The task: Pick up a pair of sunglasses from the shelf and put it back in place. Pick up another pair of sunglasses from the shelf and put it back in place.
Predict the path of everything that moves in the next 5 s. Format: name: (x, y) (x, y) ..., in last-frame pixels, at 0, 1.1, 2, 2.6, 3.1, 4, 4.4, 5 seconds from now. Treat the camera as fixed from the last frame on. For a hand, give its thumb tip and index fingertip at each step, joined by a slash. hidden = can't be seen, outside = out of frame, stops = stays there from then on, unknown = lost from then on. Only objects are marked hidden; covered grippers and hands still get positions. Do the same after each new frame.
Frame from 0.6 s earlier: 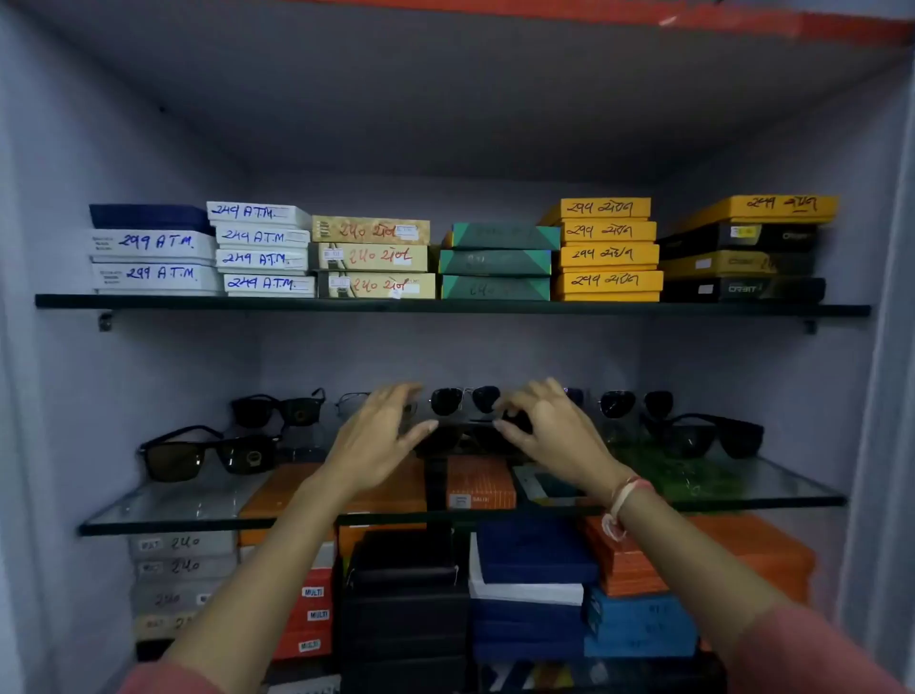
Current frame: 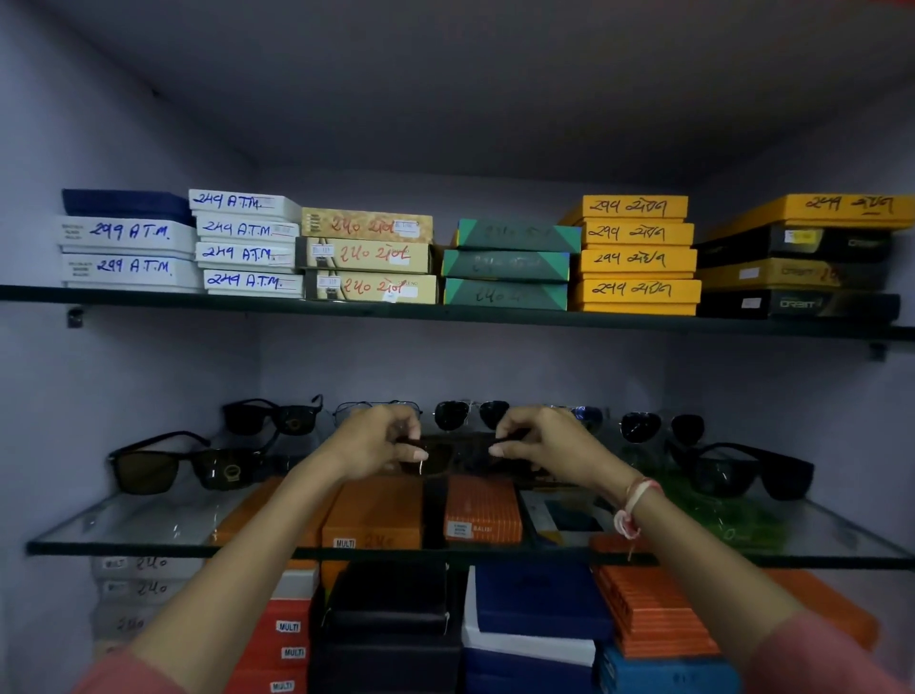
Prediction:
brown-lens sunglasses: (457, 455) (383, 441) (344, 466) stops
thin-framed dark sunglasses: hidden (486, 455) (486, 455) (486, 455) (505, 455) (485, 469) (482, 468) (479, 465)
left hand: (422, 458)/(415, 447) (351, 408)/(328, 410) (299, 440)/(266, 441) (351, 408)/(312, 419) (475, 429)/(467, 411) (437, 437)/(422, 440) (445, 440)/(421, 440) (464, 410)/(423, 422)
right hand: (493, 454)/(500, 446) (439, 410)/(448, 408) (400, 433)/(415, 436) (494, 419)/(512, 425) (538, 448)/(541, 448) (526, 437)/(533, 443) (520, 437)/(532, 441) (574, 436)/(593, 434)

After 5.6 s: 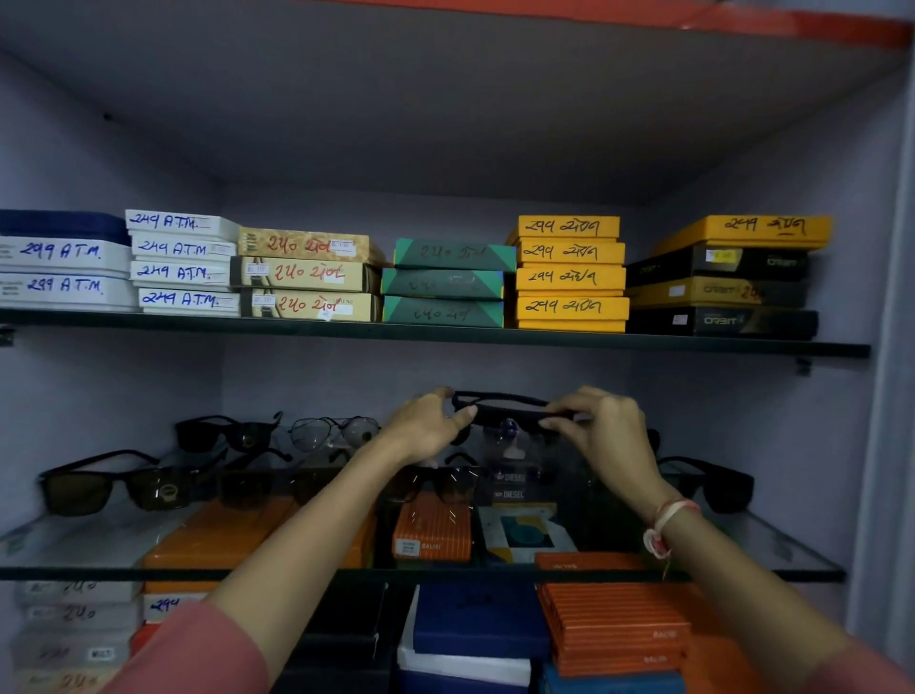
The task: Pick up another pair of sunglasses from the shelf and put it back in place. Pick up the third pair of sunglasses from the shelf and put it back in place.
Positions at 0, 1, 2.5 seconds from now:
thick-framed black sunglasses: (512, 416) (526, 437) (566, 479)
left hand: (475, 408)/(451, 387) (479, 422)/(469, 420) (515, 434)/(483, 458)
right hand: (545, 421)/(548, 412) (558, 422)/(558, 411) (591, 446)/(618, 436)

